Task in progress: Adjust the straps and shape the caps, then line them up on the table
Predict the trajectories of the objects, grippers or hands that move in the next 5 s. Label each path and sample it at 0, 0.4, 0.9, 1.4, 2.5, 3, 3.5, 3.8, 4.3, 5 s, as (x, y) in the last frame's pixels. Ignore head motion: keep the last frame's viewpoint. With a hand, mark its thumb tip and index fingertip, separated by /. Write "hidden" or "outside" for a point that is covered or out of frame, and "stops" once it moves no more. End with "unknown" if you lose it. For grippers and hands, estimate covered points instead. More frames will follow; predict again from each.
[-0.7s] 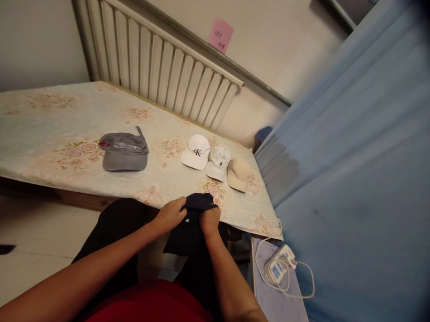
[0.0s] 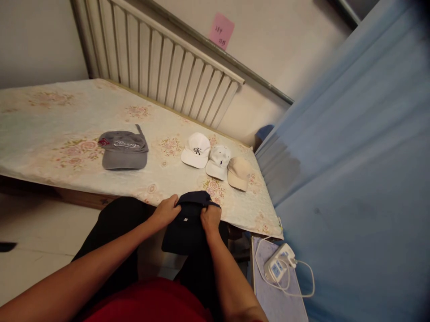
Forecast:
dark navy baseball cap: (188, 221) (186, 222) (186, 221) (186, 218) (185, 214) (183, 210) (181, 210) (182, 207) (180, 211) (178, 217)
left hand: (178, 205)/(176, 206) (176, 206)/(174, 206) (175, 206)/(174, 206) (177, 202)/(174, 206) (172, 199)/(172, 199) (168, 197)/(168, 193) (168, 194)/(168, 194) (168, 193)/(169, 190) (169, 190)/(174, 184) (172, 190)/(177, 188)
right hand: (208, 208)/(207, 207) (200, 211)/(202, 206) (207, 208)/(203, 206) (211, 201)/(211, 206) (211, 199)/(210, 197) (208, 201)/(209, 197) (207, 206)/(209, 199) (206, 207)/(208, 201) (209, 205)/(211, 202) (210, 209)/(212, 204)

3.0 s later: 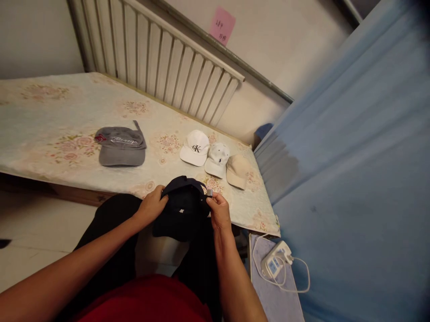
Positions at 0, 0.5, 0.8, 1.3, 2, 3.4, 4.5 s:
dark navy baseball cap: (181, 207) (179, 207) (180, 204) (178, 209) (176, 214) (172, 222) (173, 234)
left hand: (166, 194)/(166, 190) (166, 191)/(166, 191) (167, 190)/(167, 187) (167, 187)/(172, 181) (170, 187)/(175, 185) (187, 209)/(188, 212) (190, 221)/(187, 217)
right hand: (206, 199)/(208, 194) (206, 203)/(207, 196) (205, 204)/(206, 198) (207, 203)/(209, 200) (208, 207)/(211, 201) (189, 222)/(190, 213) (189, 228)/(181, 226)

